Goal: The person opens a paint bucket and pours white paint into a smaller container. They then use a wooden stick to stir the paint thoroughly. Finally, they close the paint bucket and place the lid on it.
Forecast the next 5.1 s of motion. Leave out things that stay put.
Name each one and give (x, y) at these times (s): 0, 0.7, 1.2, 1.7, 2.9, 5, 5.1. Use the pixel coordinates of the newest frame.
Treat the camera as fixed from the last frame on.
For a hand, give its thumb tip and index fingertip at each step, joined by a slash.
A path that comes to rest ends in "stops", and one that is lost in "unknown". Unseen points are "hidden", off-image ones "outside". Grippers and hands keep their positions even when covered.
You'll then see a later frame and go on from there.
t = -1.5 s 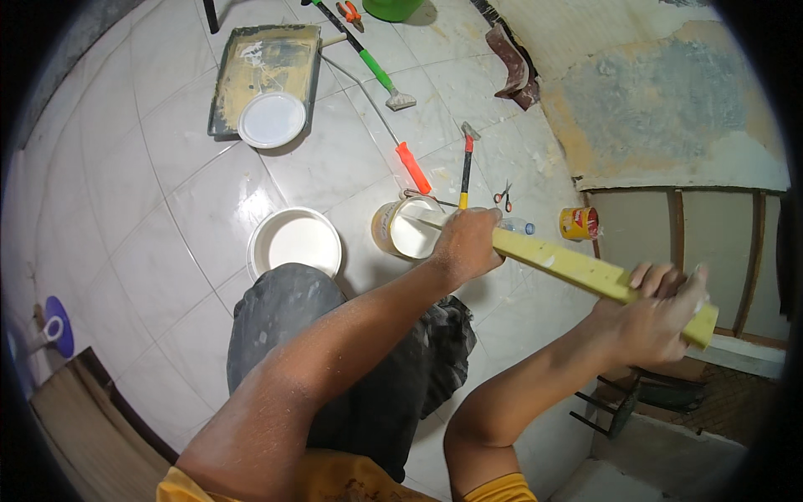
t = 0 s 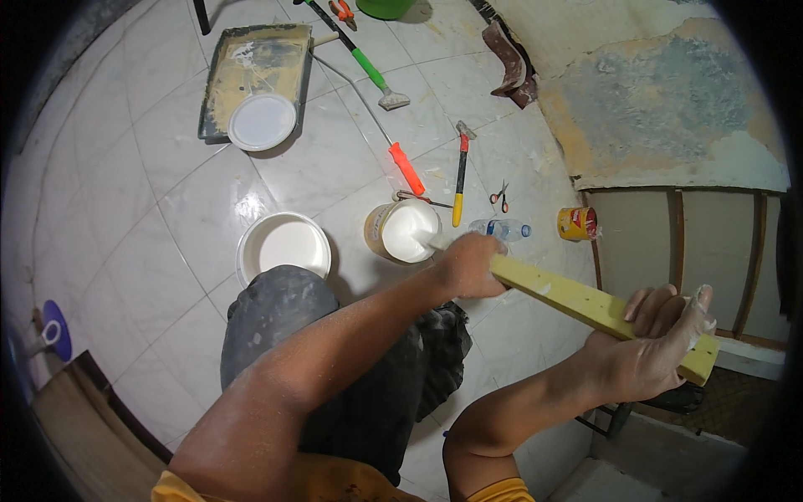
long yellow wooden stick: (533, 280) (522, 258) (515, 282) (510, 254) (540, 249) (566, 287) (542, 284)
left hand: (504, 284)/(496, 262) (496, 240)/(472, 242) (493, 231)/(469, 245) (490, 224)/(469, 229) (514, 234)/(499, 230) (557, 260)/(538, 257) (526, 254)/(509, 254)
right hand: (706, 292)/(688, 306) (719, 261)/(690, 279) (710, 314)/(667, 343) (722, 258)/(681, 305) (709, 251)/(689, 256) (772, 338)/(756, 332) (751, 321)/(728, 322)

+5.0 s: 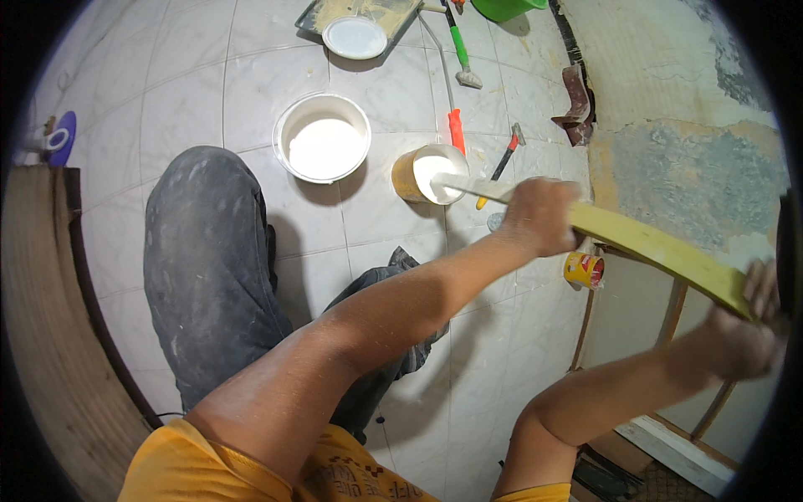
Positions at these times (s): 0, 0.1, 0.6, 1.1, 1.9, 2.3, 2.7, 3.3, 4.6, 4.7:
long yellow wooden stick: (590, 220) (567, 211) (561, 216) (554, 204) (545, 194) (541, 212) (545, 215) (542, 217) (507, 197) (520, 198)
left hand: (577, 222)/(560, 210) (547, 212)/(532, 204) (530, 202)/(510, 201) (521, 201)/(504, 194) (504, 194)/(490, 183) (503, 207)/(486, 198) (512, 212)/(496, 205) (503, 215)/(486, 207) (502, 197)/(489, 189) (512, 200)/(496, 191)

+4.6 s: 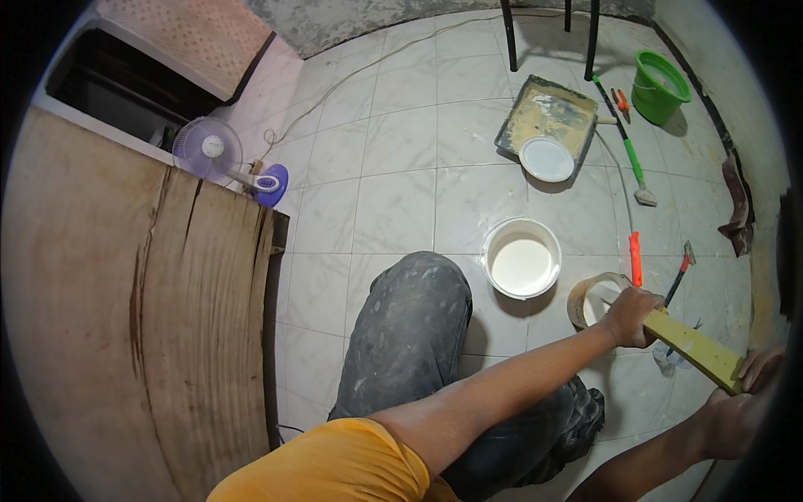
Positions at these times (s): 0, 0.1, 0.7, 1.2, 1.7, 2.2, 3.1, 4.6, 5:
long yellow wooden stick: (665, 328) (671, 329) (677, 350) (671, 330) (668, 332) (666, 333) (668, 337) (710, 441) (710, 450)
left hand: (662, 328)/(651, 319) (669, 330)/(658, 321) (672, 332)/(656, 334) (671, 321)/(655, 321) (668, 320)/(651, 321) (663, 315)/(646, 319) (657, 330)/(644, 327) (694, 450)/(718, 427) (686, 493)/(714, 435)

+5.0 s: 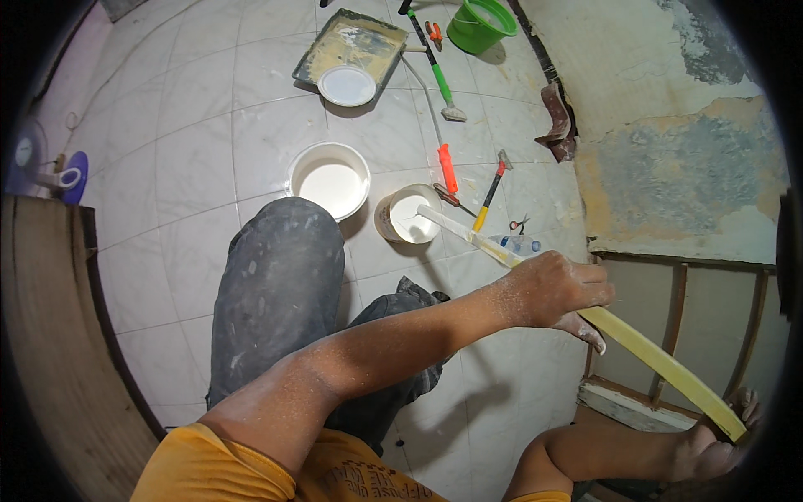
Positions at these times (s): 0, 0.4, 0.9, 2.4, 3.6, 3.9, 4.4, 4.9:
long yellow wooden stick: (592, 314) (553, 340) (483, 332) (439, 343) (436, 325) (425, 300) (418, 300) (441, 347)
left hand: (592, 353)/(592, 300) (555, 372)/(558, 336) (488, 365)/(505, 357) (445, 387)/(448, 387) (438, 390)/(447, 371) (427, 368)/(434, 347) (425, 365)/(430, 346) (451, 414)/(452, 392)

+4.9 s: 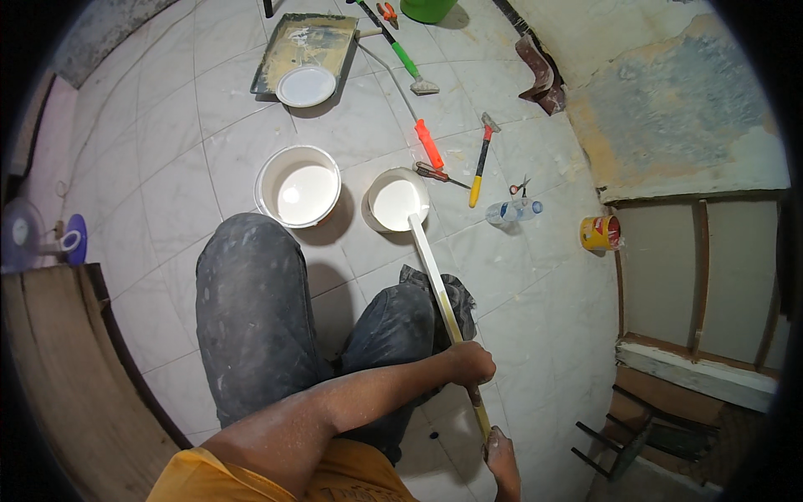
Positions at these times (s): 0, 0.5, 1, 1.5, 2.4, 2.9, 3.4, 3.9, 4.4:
long yellow wooden stick: (454, 333) (450, 328) (441, 298) (440, 313) (456, 319) (436, 296) (431, 300) (453, 339) (455, 346)
left hand: (472, 403)/(470, 379) (464, 389)/(474, 373) (463, 341)/(468, 340) (457, 361)/(464, 360) (479, 376)/(486, 372) (453, 344)/(462, 340) (446, 352)/(457, 348) (466, 401)/(483, 389) (468, 415)/(479, 406)
right hand: (491, 434)/(486, 440) (486, 428)/(498, 426) (466, 385)/(480, 387) (461, 404)/(473, 405) (482, 427)/(493, 410) (463, 384)/(470, 369) (457, 394)/(464, 376) (480, 445)/(489, 424) (485, 460)/(492, 440)

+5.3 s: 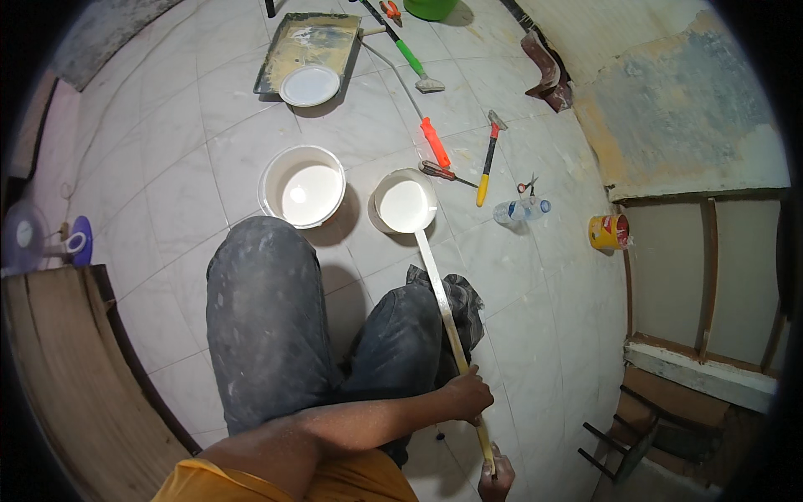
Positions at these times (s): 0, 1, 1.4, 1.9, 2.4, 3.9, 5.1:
long yellow wooden stick: (458, 351) (456, 336) (462, 350) (455, 316) (442, 243) (399, 98) (392, 110)
round white bucket lid: (309, 85) (309, 85) (309, 85) (309, 85) (309, 85) (272, 115) (313, 181)
left hand: (469, 424)/(473, 408) (474, 377)/(480, 374) (478, 405)/(491, 400) (476, 356)/(504, 325) (465, 348)/(482, 327) (244, 152)/(247, 136) (332, 225)/(326, 157)
right hand: (487, 463)/(492, 452) (481, 427)/(487, 425) (485, 451)/(494, 452) (450, 417)/(457, 422) (448, 360)/(451, 358) (396, 225)/(403, 231) (410, 250)/(418, 247)

